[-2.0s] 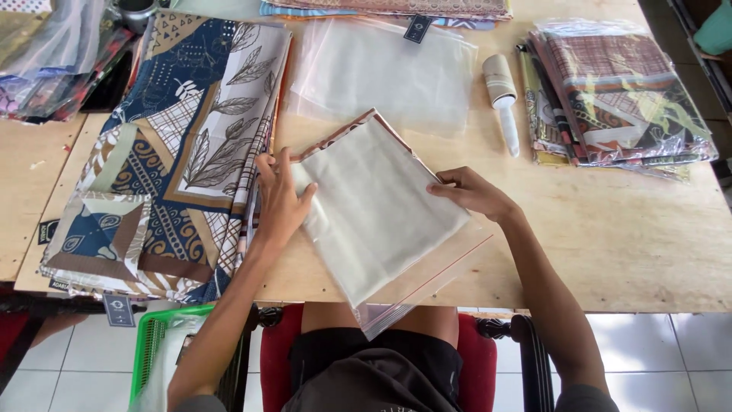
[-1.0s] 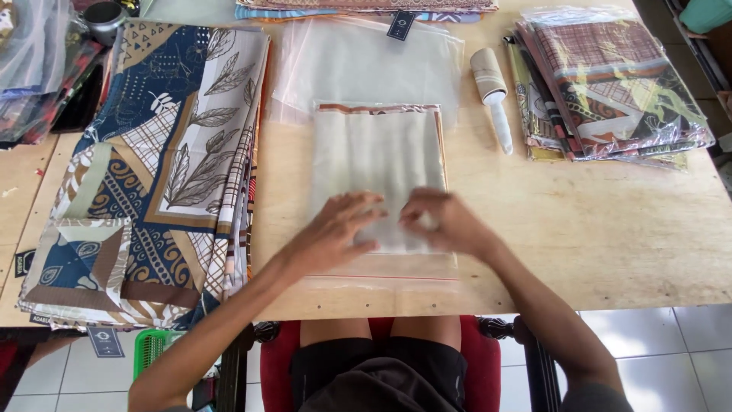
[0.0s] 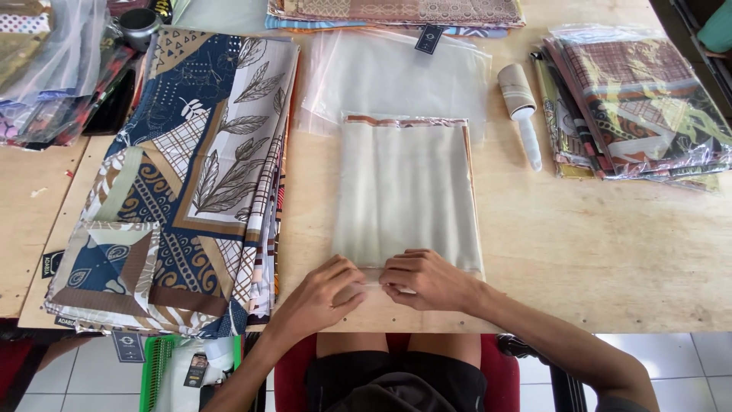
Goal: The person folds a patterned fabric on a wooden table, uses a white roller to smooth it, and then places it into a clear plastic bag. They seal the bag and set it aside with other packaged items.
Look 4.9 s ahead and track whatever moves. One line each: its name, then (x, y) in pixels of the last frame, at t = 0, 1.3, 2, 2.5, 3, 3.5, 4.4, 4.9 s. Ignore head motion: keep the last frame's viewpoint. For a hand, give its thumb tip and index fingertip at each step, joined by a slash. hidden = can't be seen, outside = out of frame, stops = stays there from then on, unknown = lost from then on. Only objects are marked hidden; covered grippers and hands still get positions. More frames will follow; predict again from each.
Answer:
left hand: (364, 294)/(360, 286) (352, 286)/(349, 285) (350, 282)/(347, 282) (353, 284)/(346, 286) stops
right hand: (383, 284)/(387, 286) (355, 276)/(360, 281) (362, 270)/(363, 275) (364, 274)/(366, 282) (366, 276)/(370, 282) (372, 285)/(377, 285) (367, 290)/(372, 289) (373, 286)/(385, 292)

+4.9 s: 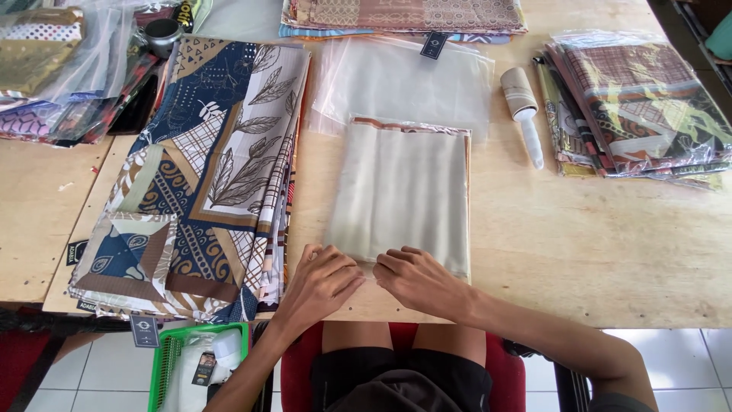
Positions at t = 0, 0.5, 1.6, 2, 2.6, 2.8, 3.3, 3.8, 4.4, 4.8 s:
clear zip bag with folded cream fabric: (403, 204) (404, 206) (402, 207) (401, 207) (402, 206) (399, 206) (396, 207) (396, 217) (385, 250) (426, 279)
left hand: (364, 276)/(360, 277) (378, 281)/(376, 279) (393, 287)/(400, 284) (410, 289)/(415, 285) (417, 288)/(422, 284) (419, 289)/(421, 285) (427, 299)/(430, 293) (420, 316)/(416, 326) (380, 350)/(381, 351) (301, 265)/(308, 250)
right hand: (379, 276)/(390, 282) (390, 285)/(393, 282) (419, 288)/(426, 288) (425, 289)/(431, 291) (441, 295)/(446, 294) (449, 294)/(453, 295) (453, 303)/(456, 305) (437, 332)/(440, 330) (439, 229)/(430, 207) (478, 306)/(489, 303)

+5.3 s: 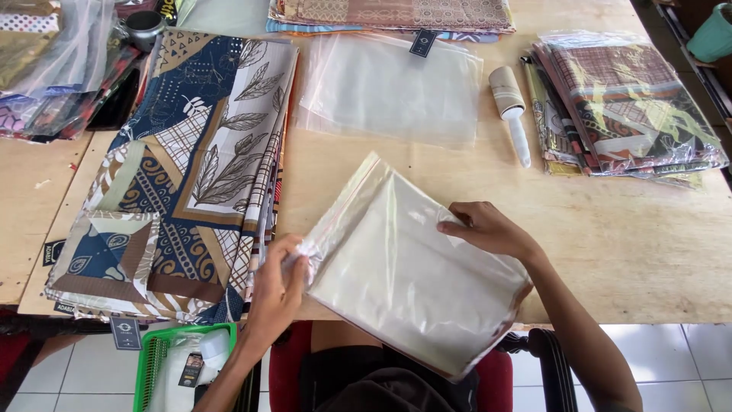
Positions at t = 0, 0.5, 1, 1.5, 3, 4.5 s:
clear zip bag with folded cream fabric: (408, 269) (421, 243) (432, 257) (647, 112) (643, 87) hidden
left hand: (304, 260)/(302, 242) (336, 235)/(310, 209) (395, 242)/(371, 209) (593, 71)/(571, 3) (635, 153)/(633, 113) (207, 77)/(192, 55)
right hand: (440, 225)/(471, 229) (499, 242)/(505, 250) (501, 270)/(506, 238) outside (631, 91)/(652, 77) (243, 76)/(247, 50)

